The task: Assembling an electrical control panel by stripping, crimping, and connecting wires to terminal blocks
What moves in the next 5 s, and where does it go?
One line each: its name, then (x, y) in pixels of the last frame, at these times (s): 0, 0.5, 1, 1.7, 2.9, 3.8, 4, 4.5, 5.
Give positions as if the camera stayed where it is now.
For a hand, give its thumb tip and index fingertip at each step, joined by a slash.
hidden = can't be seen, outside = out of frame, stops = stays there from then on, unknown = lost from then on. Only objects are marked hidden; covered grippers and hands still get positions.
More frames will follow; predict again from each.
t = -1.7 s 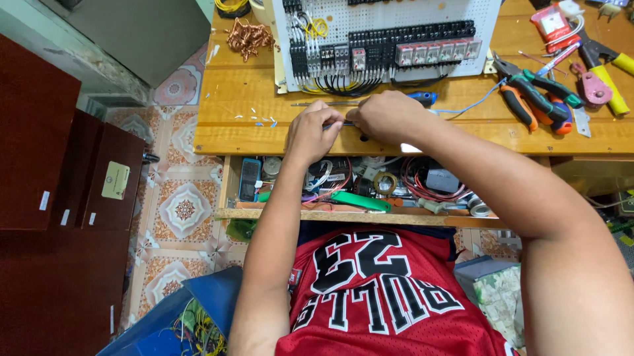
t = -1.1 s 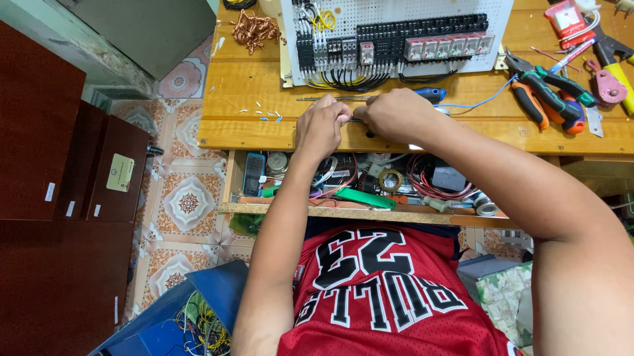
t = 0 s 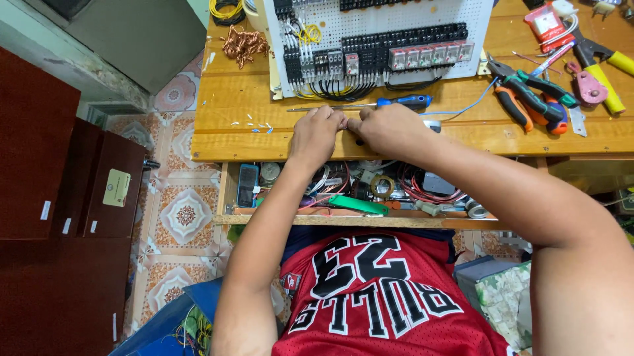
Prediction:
blue wire: (431, 114) (427, 113) (429, 114) (437, 117) (378, 131) (416, 155) (381, 155) (362, 135) (365, 97)
silver utility knife: (399, 127) (401, 129) (407, 130) (413, 129) (424, 119) (402, 117) (430, 110) (438, 92) (407, 124)
left hand: (340, 123)/(338, 126) (341, 121)/(339, 122) (341, 122)/(340, 123) (342, 123)/(341, 125) (344, 111)/(347, 114) (368, 133)/(359, 136) (354, 134)/(354, 135) (352, 119)/(346, 128) (337, 108)/(331, 116)
right hand: (362, 132)/(358, 128) (365, 134)/(356, 125) (374, 133)/(362, 125) (378, 135)/(365, 123) (385, 118)/(384, 112) (373, 125)/(375, 123) (393, 102)/(395, 103) (404, 84)/(406, 76) (368, 124)/(375, 118)

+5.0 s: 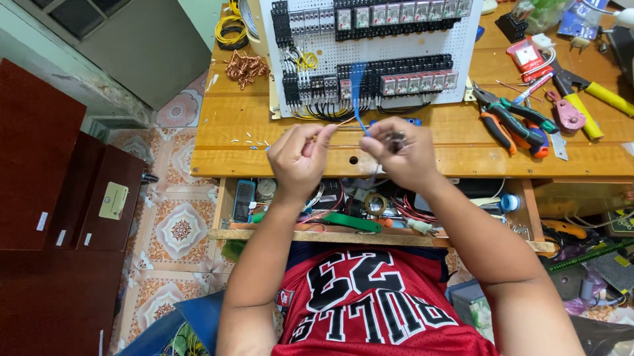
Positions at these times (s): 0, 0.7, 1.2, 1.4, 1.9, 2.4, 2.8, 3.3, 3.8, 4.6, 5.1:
blue wire: (359, 117) (370, 136) (386, 124) (387, 128) (387, 146) (350, 143) (424, 178) stops
silver utility knife: (398, 142) (402, 138) (463, 103) (457, 104) (400, 130) (370, 144) (366, 142) (373, 140) (381, 140) (386, 139) (390, 138)
left hand: (332, 126)/(326, 133) (353, 142)/(352, 135) (333, 134)/(333, 135) (341, 144)/(339, 142) (338, 144)/(335, 145) (337, 144)/(336, 144) stops
right hand: (362, 142)/(368, 136) (374, 140)/(373, 139) (444, 118)/(447, 114) (436, 114)/(443, 107) (392, 145)/(394, 127) (357, 153)/(351, 140) (355, 149)/(352, 141) (350, 147)/(345, 141) (348, 146)/(345, 142) (351, 145)/(353, 144) (352, 146)/(355, 144)

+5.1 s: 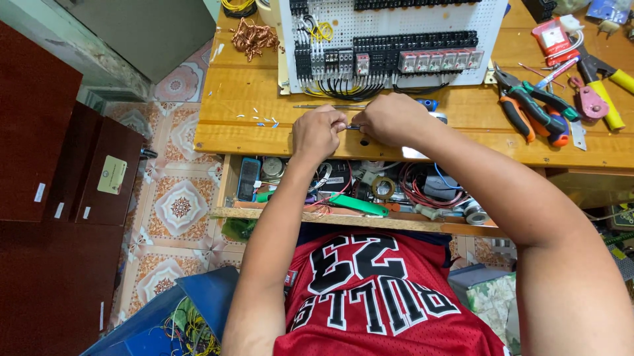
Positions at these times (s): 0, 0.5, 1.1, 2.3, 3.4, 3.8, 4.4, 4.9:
blue wire: (436, 166) (439, 172) (435, 166) (428, 164) (430, 161) (430, 160) (427, 158) (417, 154)

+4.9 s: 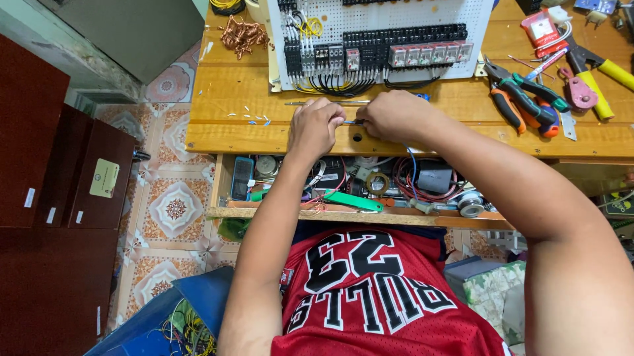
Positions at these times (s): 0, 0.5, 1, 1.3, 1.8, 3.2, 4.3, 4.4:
blue wire: (409, 149) (401, 135) (405, 132) (413, 145) (392, 177) (390, 120) (315, 123) (312, 128)
silver utility knife: (392, 121) (434, 121) (466, 127) (477, 132) stops
left hand: (342, 120)/(341, 119) (344, 115)/(338, 113) (359, 116)/(349, 116) (392, 125)/(385, 131) (387, 138)/(369, 151) (369, 125)/(350, 148) (282, 119)/(281, 116) (277, 125)/(279, 122)
right hand: (367, 126)/(370, 122) (404, 126)/(402, 113) (405, 122)/(403, 108) (381, 130)/(375, 123) (389, 138)/(391, 132) (390, 125)/(385, 119) (445, 118)/(446, 113) (438, 123)/(438, 119)

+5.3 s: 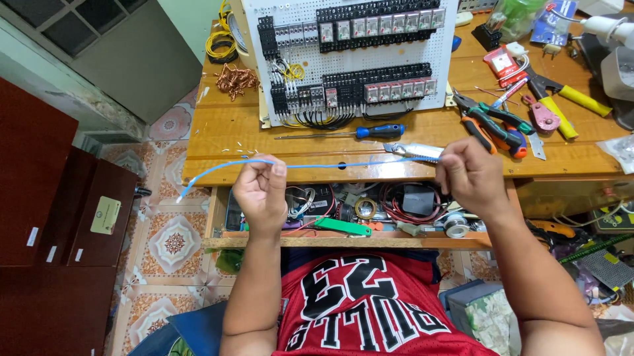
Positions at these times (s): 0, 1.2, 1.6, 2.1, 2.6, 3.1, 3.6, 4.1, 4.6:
blue wire: (305, 166) (338, 133) (335, 134) (341, 139) (343, 141) (341, 144) (345, 148) stops
silver utility knife: (425, 152) (425, 152) (425, 152) (425, 152) (425, 152) (415, 153) (409, 170) (349, 141) (351, 141)
left hand: (278, 163)/(277, 164) (303, 134)/(301, 139) (310, 130)/(306, 142) (313, 137)/(310, 137) (314, 141)/(310, 140) (316, 141)/(310, 136) (317, 138)/(311, 138) (319, 143)/(313, 144) (317, 150)/(316, 146)
right hand: (440, 154)/(437, 165) (464, 110)/(474, 122) (436, 122)/(457, 132) (436, 129)/(449, 135) (433, 134)/(442, 133) (418, 162)/(421, 141) (436, 177)/(418, 153) (347, 154)/(344, 131) (354, 151)/(355, 140)

